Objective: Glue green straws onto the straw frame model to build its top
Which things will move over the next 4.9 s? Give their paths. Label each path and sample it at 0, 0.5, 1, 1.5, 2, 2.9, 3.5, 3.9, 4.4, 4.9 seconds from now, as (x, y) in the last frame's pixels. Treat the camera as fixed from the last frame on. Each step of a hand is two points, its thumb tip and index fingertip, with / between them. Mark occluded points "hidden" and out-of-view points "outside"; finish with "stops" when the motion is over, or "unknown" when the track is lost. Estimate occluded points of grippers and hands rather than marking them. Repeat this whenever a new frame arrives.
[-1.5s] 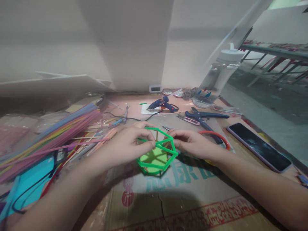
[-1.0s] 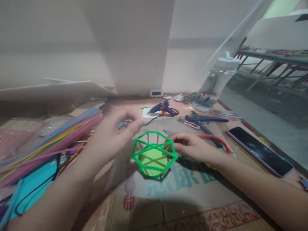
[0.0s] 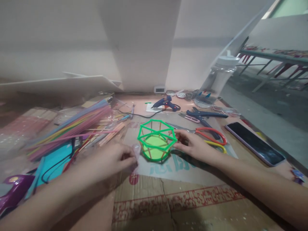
left hand: (137, 155)/(135, 160) (151, 147)/(152, 155) (151, 153)/(148, 160) (155, 157)/(154, 158) (154, 158)/(153, 158) (149, 156)/(152, 161) (154, 159)/(152, 160) (157, 160)/(152, 161) (153, 157)/(155, 159) (143, 151)/(142, 158)
right hand: (171, 143)/(168, 135) (169, 139)/(164, 141) stops

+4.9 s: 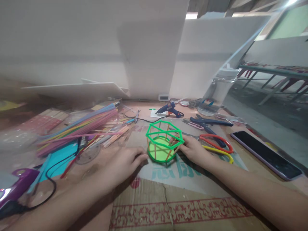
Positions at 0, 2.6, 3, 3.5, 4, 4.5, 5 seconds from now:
green straw frame model: (164, 142) (164, 148) stops
left hand: (146, 154)/(145, 162) (164, 123)/(164, 126) (169, 130)/(168, 135) (167, 133)/(164, 141) (166, 133)/(164, 138) (166, 133)/(162, 140) (163, 127)/(164, 127)

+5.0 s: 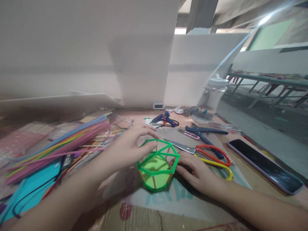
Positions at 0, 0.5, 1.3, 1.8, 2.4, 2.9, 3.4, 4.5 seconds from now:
bundle of colored straws: (62, 146) (62, 146) (62, 146) (62, 146) (62, 146) (62, 146) (62, 146) (74, 125)
left hand: (156, 143)/(158, 142) (139, 127)/(127, 135) (145, 137)/(141, 143) (147, 140)/(147, 145) (147, 138)/(149, 139) (128, 122)/(113, 130) (124, 118)/(120, 123) (90, 130)/(91, 121)
right hand: (175, 167)/(171, 170) (174, 163)/(171, 166) (175, 165)/(173, 169) (174, 170)/(173, 172) (174, 171)/(171, 173) (182, 158)/(181, 159) (189, 140)/(191, 142) (195, 124)/(195, 125)

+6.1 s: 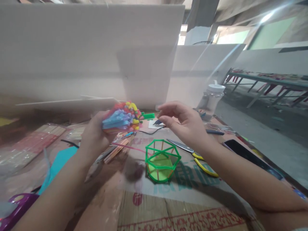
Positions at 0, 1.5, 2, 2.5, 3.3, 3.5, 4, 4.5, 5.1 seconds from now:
bundle of colored straws: (116, 121) (92, 127) (90, 142) (88, 146) stops
long green straw: (148, 116) hidden hidden (232, 158) (200, 167) (194, 161) (184, 185) stops
left hand: (121, 128)/(115, 114) (107, 128)/(107, 113) (117, 126)/(114, 120) (155, 126)/(159, 120) (154, 133)/(159, 136) (152, 132)/(156, 132) (155, 136)/(157, 141) stops

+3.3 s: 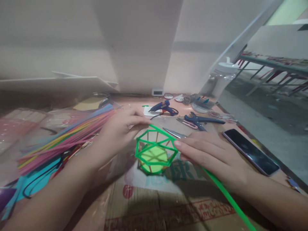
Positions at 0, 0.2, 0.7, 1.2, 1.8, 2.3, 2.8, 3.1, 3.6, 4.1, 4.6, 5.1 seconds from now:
long green straw: (202, 167) (194, 158) (180, 182) (180, 182) (179, 182) (179, 182) (181, 177) (184, 172) (186, 171) (185, 173) (202, 150) (183, 153)
left hand: (147, 124)/(153, 126) (145, 122)/(150, 122) (149, 127)/(151, 132) (148, 129)/(151, 132) (146, 128)/(151, 130) (148, 130)/(151, 128) (148, 128)/(147, 130) (146, 127)/(144, 129) (146, 127)/(144, 129) (145, 128)/(148, 127) (146, 128)/(147, 130) (147, 128)/(146, 127)
right hand: (189, 156)/(173, 148) (184, 153)/(174, 145) (171, 187)/(163, 176) (173, 190)/(165, 180) (173, 199)/(165, 183) (172, 197)/(164, 182) (179, 194)/(166, 176) (179, 178)/(170, 167) (181, 176)/(174, 168) (183, 183)/(176, 171) (189, 132)/(179, 130) (177, 121)/(175, 119)

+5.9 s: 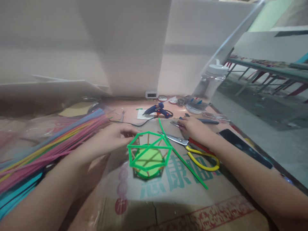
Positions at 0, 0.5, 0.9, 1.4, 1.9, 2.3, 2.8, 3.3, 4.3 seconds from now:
green straw frame model: (150, 155) (153, 158) (154, 159) (154, 159) (154, 160) (154, 161) (155, 161) (155, 160) (154, 163)
small pink thread snips: (182, 125) (166, 114) (157, 130) (157, 130) (155, 131) (156, 132) (155, 133) (158, 126) (173, 128)
left hand: (140, 138)/(143, 139) (147, 138)/(148, 140) (149, 139)/(151, 140) (149, 140)/(150, 141) (149, 141)/(151, 142) (149, 141)/(150, 143) (149, 140)/(151, 142) (149, 140)/(151, 143) (147, 139)/(134, 147)
right hand: (180, 126)/(178, 126) (169, 120)/(157, 114) (160, 130)/(146, 127) (159, 130)/(147, 131) (159, 131)/(145, 132) (158, 132)/(145, 133) (157, 133)/(145, 134) (159, 128)/(147, 125) (167, 114)/(166, 107)

